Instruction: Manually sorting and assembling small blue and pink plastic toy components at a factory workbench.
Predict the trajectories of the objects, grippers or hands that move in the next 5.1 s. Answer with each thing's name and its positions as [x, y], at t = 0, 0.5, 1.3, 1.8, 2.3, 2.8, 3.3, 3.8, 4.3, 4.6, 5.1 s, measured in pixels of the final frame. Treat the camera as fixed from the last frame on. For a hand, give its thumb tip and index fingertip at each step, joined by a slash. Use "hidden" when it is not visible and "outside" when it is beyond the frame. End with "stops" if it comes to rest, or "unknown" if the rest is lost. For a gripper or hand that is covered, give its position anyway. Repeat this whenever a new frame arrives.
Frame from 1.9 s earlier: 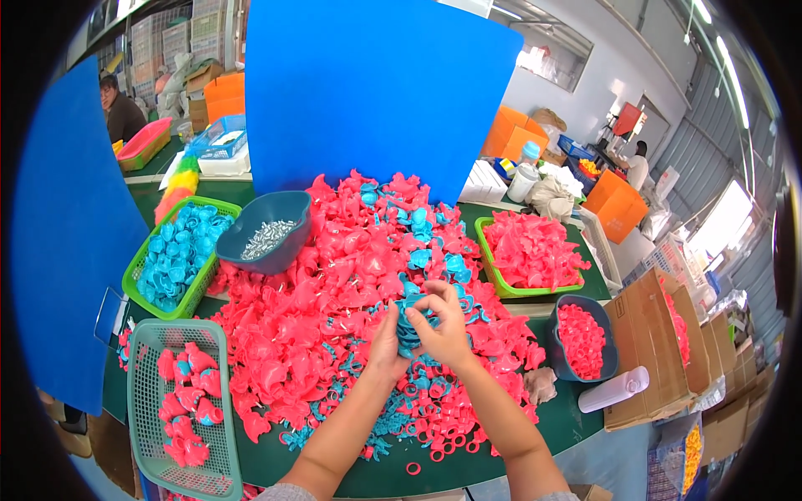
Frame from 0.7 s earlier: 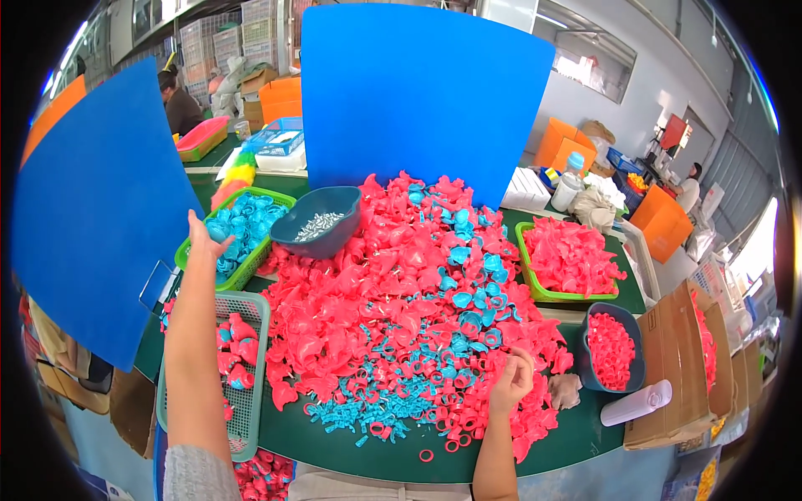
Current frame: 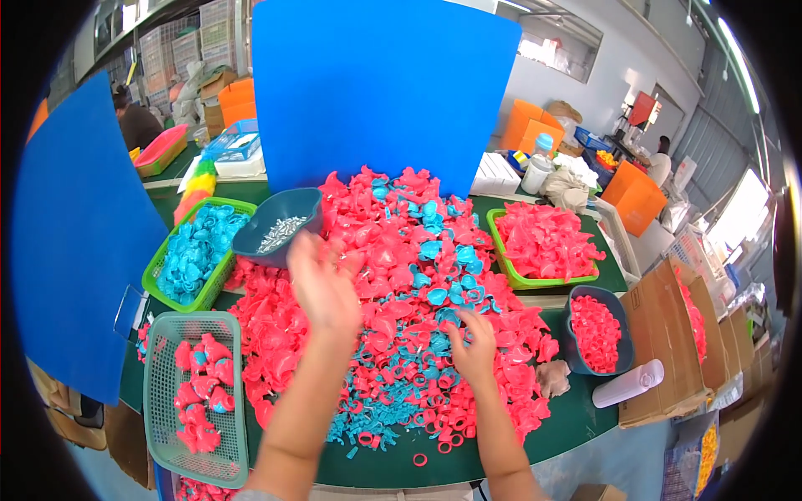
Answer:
stack of blue plastic shells: hidden hidden [388, 320] [400, 327] [406, 327] [409, 329] [411, 327] [398, 320] [401, 317] [410, 321] [402, 317]
left hand: [302, 238]/[308, 233] [370, 302]/[376, 298] [378, 298]/[392, 301] [399, 304]/[407, 309] [400, 304]/[410, 309] [401, 308]/[410, 312] [407, 306]/[415, 307] [381, 297]/[396, 298] [384, 296]/[397, 298] [396, 298]/[407, 300] [388, 295]/[401, 297]
right hand: [454, 326]/[460, 316] [452, 296]/[453, 293] [451, 316]/[453, 303] [450, 321]/[455, 313] [454, 309]/[464, 298] [454, 319]/[459, 309] [463, 306]/[461, 293] [445, 315]/[452, 313] [441, 318]/[456, 321] [477, 300]/[475, 301] [469, 293]/[463, 290]

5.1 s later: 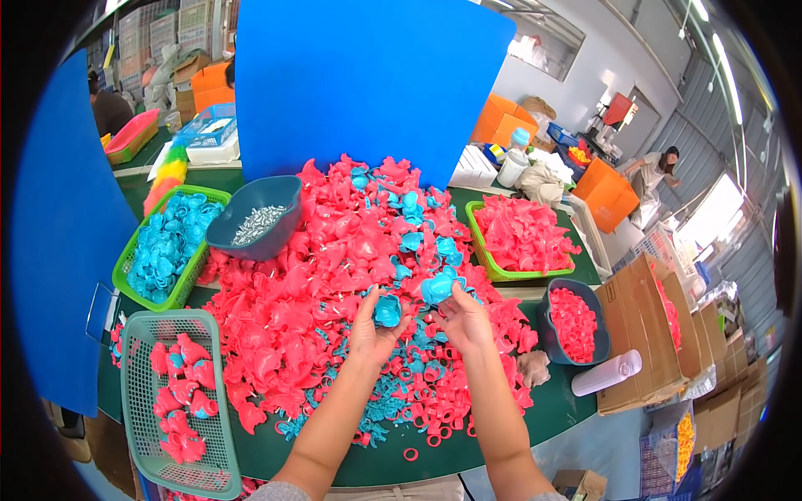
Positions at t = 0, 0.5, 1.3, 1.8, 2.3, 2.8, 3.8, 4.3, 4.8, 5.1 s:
stack of blue plastic shells: [387, 311] [388, 305] [386, 305] [385, 305] [387, 307] [383, 306] [402, 312] [396, 307] [397, 307] [407, 315]
right hand: [454, 286]/[448, 283] [450, 307]/[453, 295] [452, 313]/[454, 303] [449, 329]/[452, 323] [453, 319]/[454, 316] [453, 316]/[454, 311] [457, 310]/[456, 298] [446, 339]/[444, 325] [459, 317]/[457, 308] [425, 295]/[423, 282]

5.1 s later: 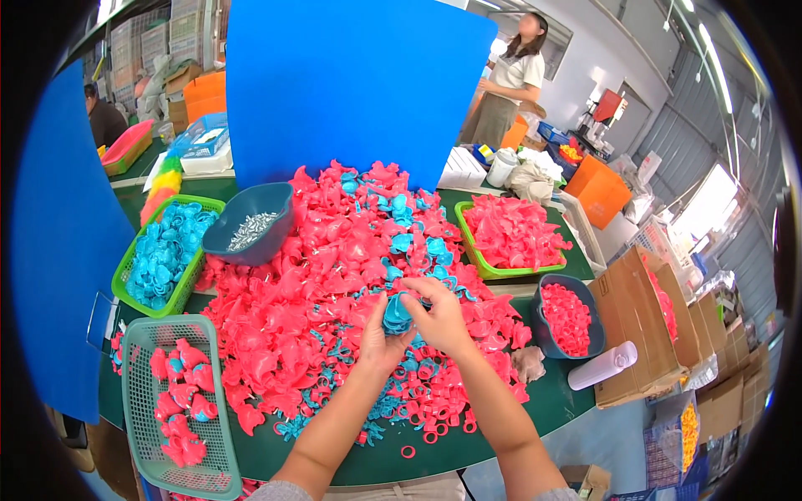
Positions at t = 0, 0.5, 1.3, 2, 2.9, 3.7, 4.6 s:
stack of blue plastic shells: [397, 314] [291, 292] hidden hidden hidden hidden hidden
stack of blue plastic shells: hidden hidden hidden hidden [405, 297] [401, 333] [404, 337]
left hand: [377, 294]/[395, 297] [262, 282]/[285, 277] [125, 245]/[135, 254] [326, 298]/[318, 269] [412, 306]/[414, 288] [392, 326]/[390, 316] [404, 333]/[404, 324]
right hand: [413, 293]/[411, 281] [465, 326]/[463, 321] [482, 331]/[480, 325] [469, 333]/[469, 327] [468, 330]/[469, 325] [420, 350]/[423, 337] [418, 352]/[420, 338]

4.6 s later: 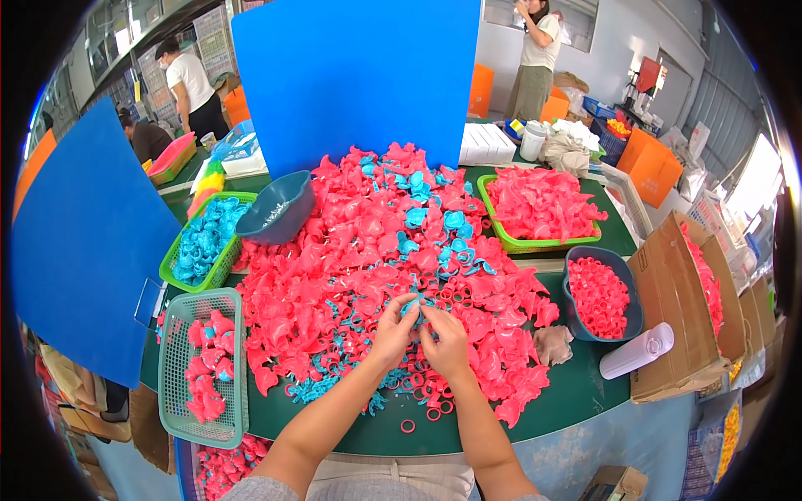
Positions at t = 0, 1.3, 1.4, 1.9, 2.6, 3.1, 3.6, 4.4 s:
stack of blue plastic shells: [412, 308] [393, 325] [375, 323] [370, 301] [372, 298] [379, 300] [384, 306] [371, 303]
left hand: [413, 304]/[415, 296] [376, 305]/[397, 308] [364, 303]/[382, 304] [359, 282]/[372, 280] [365, 279]/[369, 279] [375, 283]/[379, 281] [370, 280]/[388, 285] [361, 280]/[373, 284]
right hand: [426, 323]/[427, 309] [435, 314]/[437, 297] [433, 307]/[430, 294] [413, 291]/[418, 285] [431, 311]/[431, 292] [434, 301]/[433, 289] [406, 282]/[406, 267] [424, 307]/[429, 302]

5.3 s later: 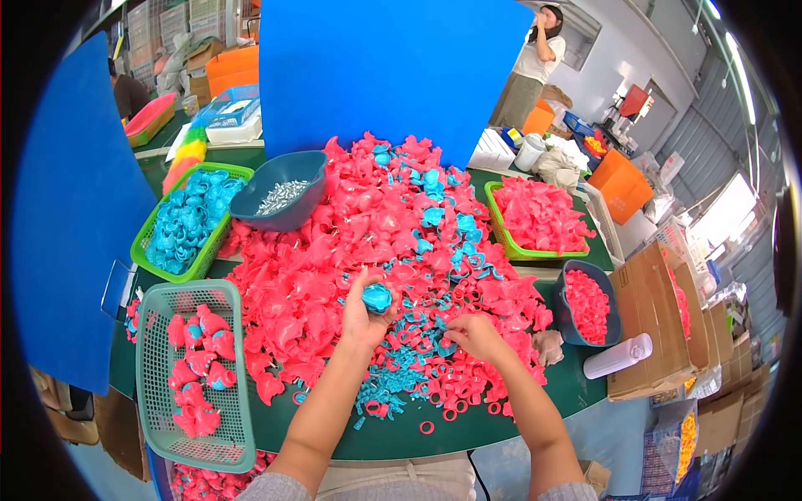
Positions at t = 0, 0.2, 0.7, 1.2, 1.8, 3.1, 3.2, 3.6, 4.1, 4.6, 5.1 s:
stack of blue plastic shells: [377, 298] [377, 299] [407, 313] [387, 304] [391, 303] [304, 269] [253, 251] hidden hidden hidden hidden
left hand: [363, 270]/[376, 278] [364, 271]/[376, 279] [392, 284]/[409, 294] [373, 274]/[389, 283] [377, 275]/[390, 284] [272, 251]/[291, 251] [227, 238]/[244, 234] [145, 195]/[155, 206] [241, 204]/[233, 198] [405, 316]/[400, 309] [398, 291]/[397, 295]
right hand: [450, 336]/[448, 327] [448, 333]/[449, 332] [436, 311]/[432, 304] [446, 343]/[444, 337] [420, 290]/[421, 284] [464, 313]/[463, 307] [470, 314]/[467, 310] [480, 318]/[479, 314] [471, 317]/[472, 314] [422, 346]/[429, 329] [432, 328]/[436, 320]

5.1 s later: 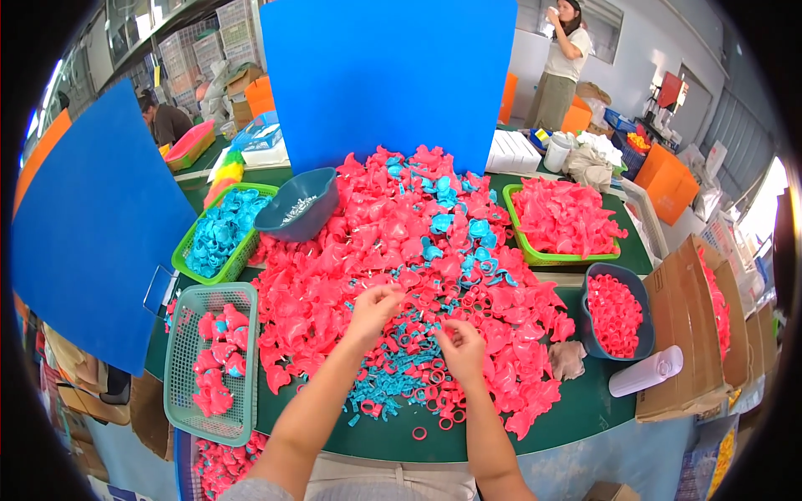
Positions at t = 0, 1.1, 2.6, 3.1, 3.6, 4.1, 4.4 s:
left hand: [401, 296]/[400, 300] [372, 310]/[385, 310] [388, 314]/[400, 314] [372, 300]/[382, 299] [368, 306]/[380, 304] [374, 311]/[386, 309] [377, 311]/[391, 309]
right hand: [437, 334]/[442, 326] [429, 295]/[437, 297] [429, 312]/[430, 299] [444, 310]/[439, 298] [431, 319]/[437, 305] [432, 316]/[441, 305] [416, 309]/[423, 297]

